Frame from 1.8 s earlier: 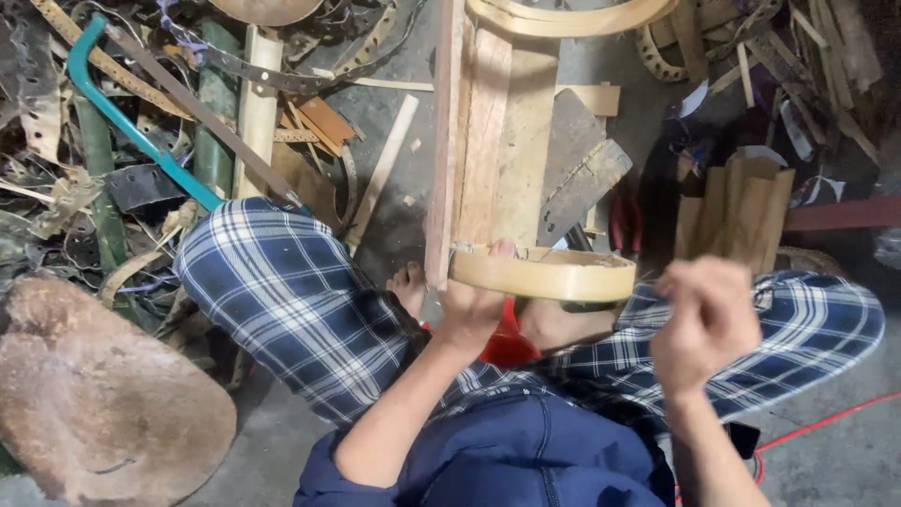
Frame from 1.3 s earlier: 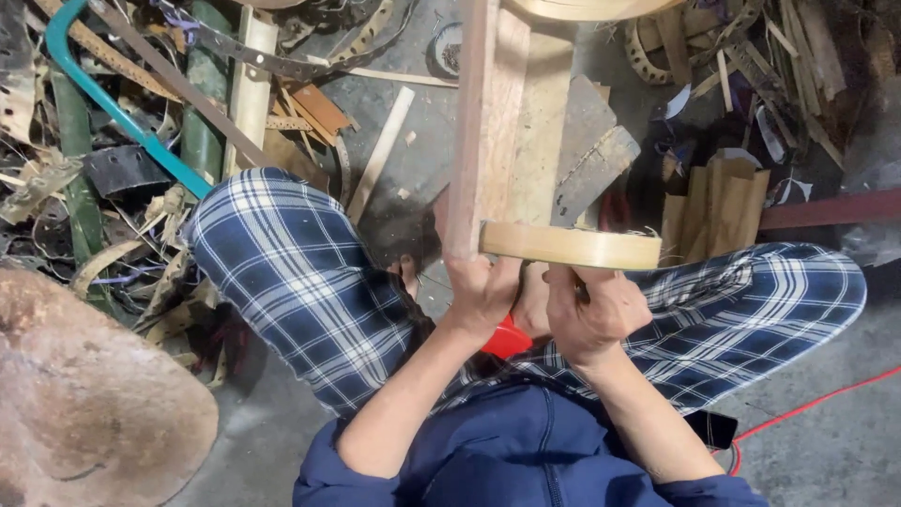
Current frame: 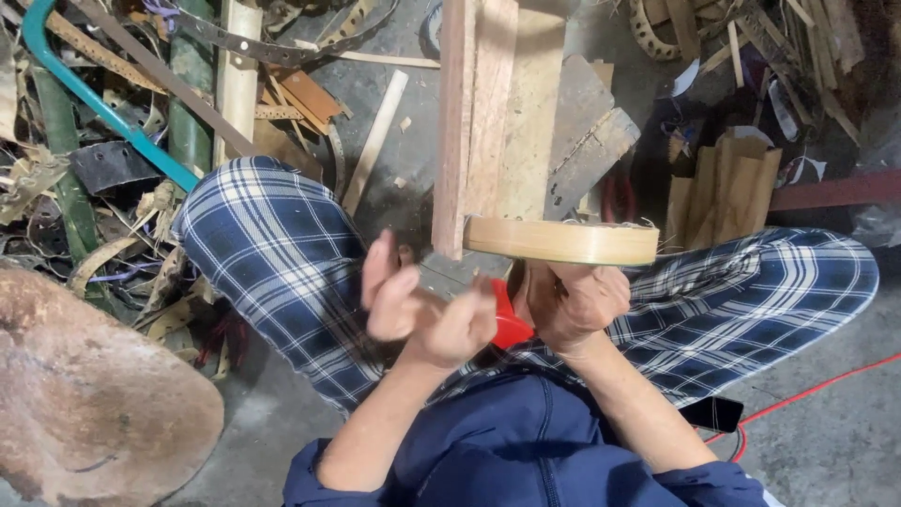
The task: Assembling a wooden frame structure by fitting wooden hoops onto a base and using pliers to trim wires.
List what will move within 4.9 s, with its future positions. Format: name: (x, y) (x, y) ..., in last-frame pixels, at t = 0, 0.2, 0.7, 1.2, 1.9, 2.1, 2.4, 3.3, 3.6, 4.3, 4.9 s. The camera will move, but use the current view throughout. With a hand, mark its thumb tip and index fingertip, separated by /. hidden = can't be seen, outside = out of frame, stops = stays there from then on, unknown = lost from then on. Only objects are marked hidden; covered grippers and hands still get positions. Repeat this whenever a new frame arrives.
wooden slat frame with two bamboo hoops: (504, 113) (507, 113) (507, 115) (511, 111) (516, 103) (515, 105) (499, 96) (498, 106) (504, 104) (518, 143) (520, 135)
red-handled pliers: (618, 200) (618, 200) (618, 200) (618, 200) (618, 200) (618, 200) (618, 200) (626, 185) (696, 169) (606, 344) (618, 342)
left hand: (475, 287)/(483, 281) (523, 244)/(519, 236) (511, 249)/(522, 235) (544, 236)/(539, 224) (551, 228)/(546, 220) (542, 228)/(544, 222) (536, 220)/(534, 218) (544, 248)/(525, 234) (524, 253)/(528, 234) (539, 287)/(540, 256) (533, 286)/(535, 251)
right hand: (549, 242)/(545, 251) (558, 243)/(547, 257) (545, 232)/(534, 235) (544, 222)/(535, 225) (546, 217)/(536, 231) (568, 253)/(544, 252) (651, 166)/(676, 153) (619, 182)/(630, 187) (700, 187)/(674, 158) (569, 366)/(616, 315) (573, 354)/(612, 306)

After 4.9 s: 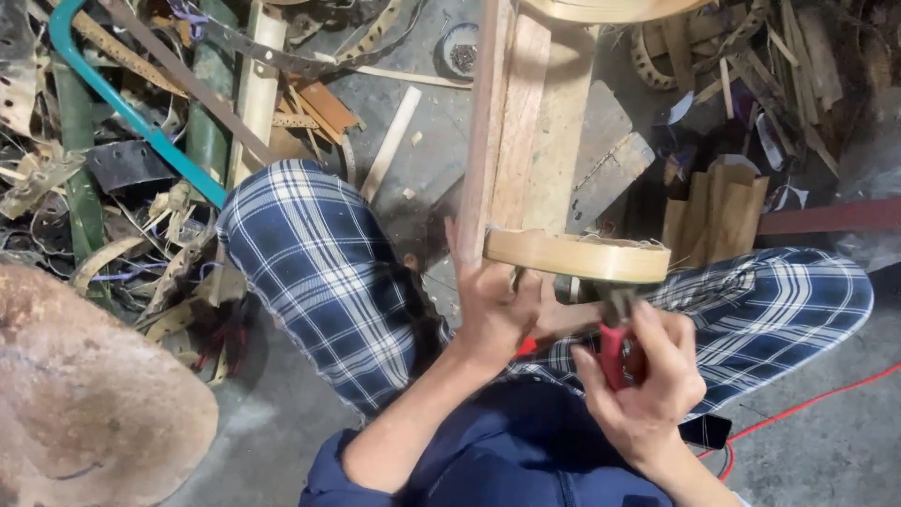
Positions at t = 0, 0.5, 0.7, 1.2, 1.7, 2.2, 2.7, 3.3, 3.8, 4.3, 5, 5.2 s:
red-handled pliers: (617, 327) (611, 309) (590, 299) (604, 295) (582, 299) (611, 325) (579, 307) (574, 295) (622, 311) (584, 295) (698, 352) (785, 387)
left hand: (538, 270)/(541, 236) (542, 271)/(545, 241) (549, 267)/(548, 245) (538, 269)/(544, 229) (549, 271)/(513, 211) (541, 259)/(508, 208) (530, 261)/(507, 202) (531, 259)/(512, 202) (534, 255)/(506, 197) (538, 256)/(504, 194) (530, 240)/(533, 222) (532, 243)/(538, 232)
right hand: (575, 338)/(614, 289) (571, 330)/(611, 284) (561, 321)/(584, 291) (558, 319)/(597, 273) (557, 323)/(586, 285) (576, 332)/(627, 286) (559, 308)/(586, 274) (555, 317)/(586, 276) (571, 321)/(613, 285) (560, 294)/(582, 267) (612, 364)/(689, 322) (651, 358)/(680, 328)

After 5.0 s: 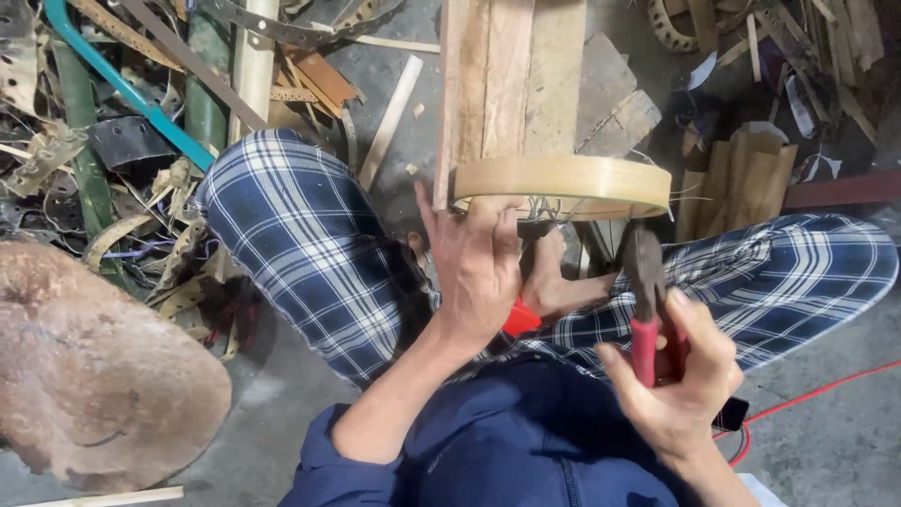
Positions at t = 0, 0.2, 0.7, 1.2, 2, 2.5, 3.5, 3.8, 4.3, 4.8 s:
wooden slat frame with two bamboo hoops: (514, 82) (519, 79) (527, 73) (521, 98) (532, 106) (522, 104) (482, 58) (480, 29) (524, 36) (556, 52)
red-handled pliers: (650, 317) (726, 354) (631, 240) (631, 334) (569, 271) (618, 292) (641, 211) (609, 174) (583, 198) (595, 201)
left hand: (513, 214)/(516, 195) (517, 218)/(519, 205) (519, 215)/(527, 198) (516, 236)/(498, 185) (536, 236)/(520, 197) (528, 226)/(526, 216) (447, 151)/(441, 146) (422, 132)/(417, 121) (416, 130)/(407, 121) (409, 131)/(451, 134)
right hand: (606, 345)/(686, 298) (649, 338)/(679, 306) (623, 268)/(603, 230) (603, 359)/(639, 301) (551, 304)/(581, 276) (573, 307)/(611, 260) (615, 231)/(660, 207) (590, 180)/(631, 164) (580, 208)/(607, 196) (597, 171)/(632, 157)

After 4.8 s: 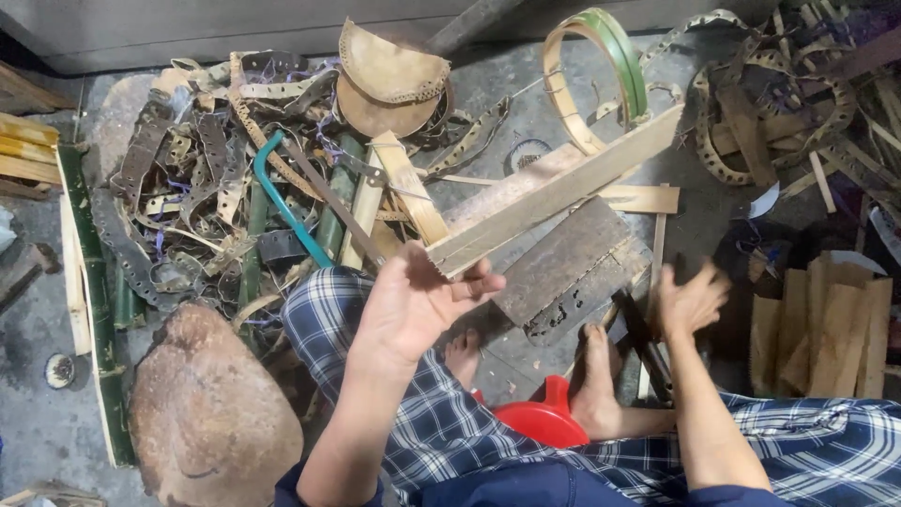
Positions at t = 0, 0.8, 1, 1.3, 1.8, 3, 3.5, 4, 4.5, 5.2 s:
wooden slat frame with two bamboo hoops: (538, 190) (628, 212) (644, 213) (629, 220) (640, 241) (619, 203) (640, 108) (645, 109) (631, 141) (627, 137)
left hand: (430, 245)/(467, 246) (460, 261)/(523, 267) (463, 259)/(497, 251) (449, 215)/(473, 212) (471, 227)/(472, 216) (494, 279)/(503, 246) (548, 211)/(551, 176) (557, 219)/(563, 211) (565, 195)/(564, 181) (590, 190)/(563, 208)
right hand: (664, 271)/(702, 258) (719, 230)/(733, 218) (741, 232)/(750, 224) (721, 245)/(738, 233) (729, 274)/(750, 260) (682, 175)/(677, 148) (745, 19)/outside unknown

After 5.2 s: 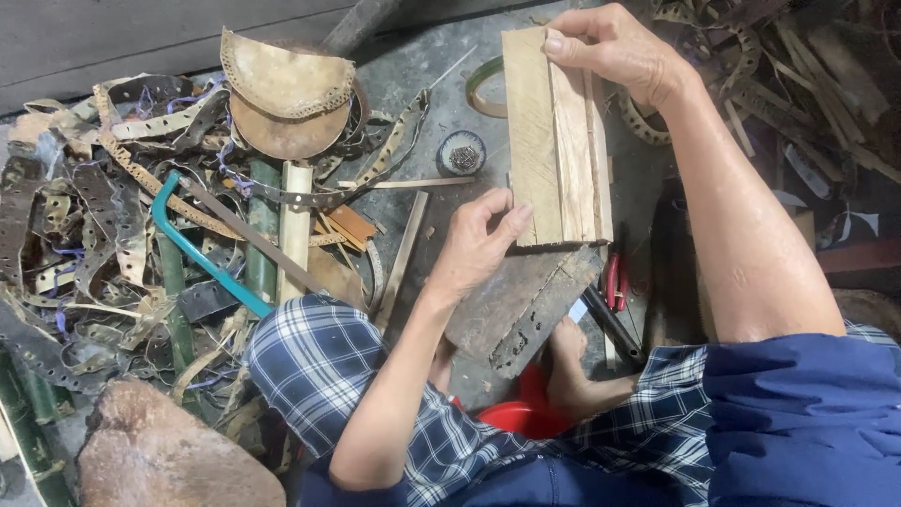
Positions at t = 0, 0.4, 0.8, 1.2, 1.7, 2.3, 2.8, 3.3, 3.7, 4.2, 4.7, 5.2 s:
wooden slat frame with two bamboo hoops: (555, 138) (559, 133) (570, 139) (587, 117) (551, 184) (536, 239) (535, 226) (530, 215) (521, 216) stops
left hand: (529, 212)/(503, 232) (529, 213)/(509, 234) (538, 219)/(524, 231) (544, 227)/(534, 218) (455, 264)/(412, 213) (517, 332)/(498, 287) (514, 343)/(490, 295) (500, 326)/(497, 320) (490, 324)/(490, 330) (497, 320)/(494, 322) (499, 316)/(494, 320) (492, 326)/(492, 318)
right hand: (547, 51)/(542, 50) (553, 50)/(552, 38) (560, 55)/(559, 45) (606, 41)/outside (542, 268)/(571, 212) (551, 312)/(529, 320) (593, 357)/(672, 269) (571, 307)/(610, 252) (578, 310)/(610, 259) (573, 310)/(609, 256) (559, 311)/(606, 253) (668, 247)/(676, 185)

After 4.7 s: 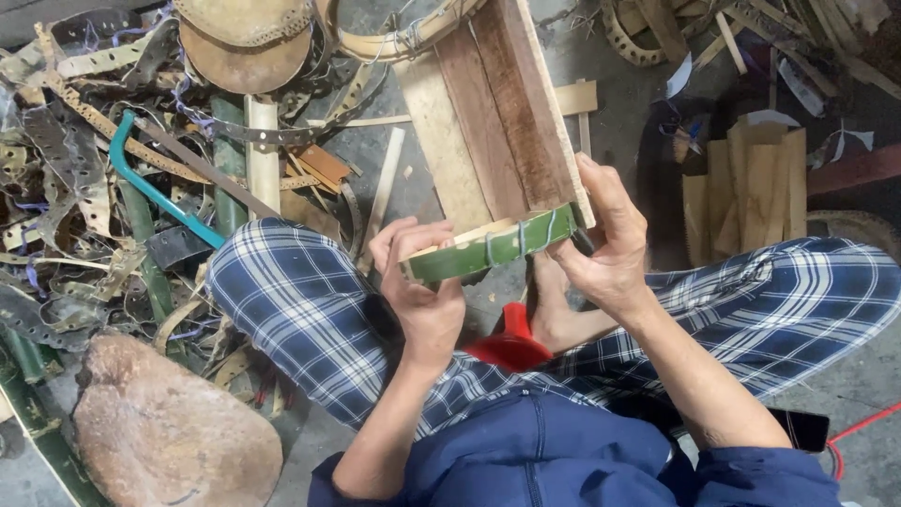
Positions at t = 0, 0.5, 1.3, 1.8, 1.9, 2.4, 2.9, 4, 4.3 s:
wooden slat frame with two bamboo hoops: (479, 127) (484, 132) (509, 128) (525, 107) (523, 110) (516, 122) (510, 132) (563, 120) (570, 112)
left hand: (462, 237)/(457, 241) (456, 247)/(453, 238) (487, 239)/(485, 231) (505, 235)/(498, 211) (502, 237)/(497, 213) (497, 244)/(501, 229) (504, 237)/(509, 226) (543, 222)/(539, 213) (546, 219)/(543, 212)
right hand: (528, 231)/(571, 160) (647, 161)/(656, 89) (633, 100)/(631, 93) (649, 65)/(580, 37) (644, 74)/(581, 41) (658, 59)/(623, 29) (583, 61)/(580, 53) (468, 80)/(468, 63) (469, 76)/(468, 67)

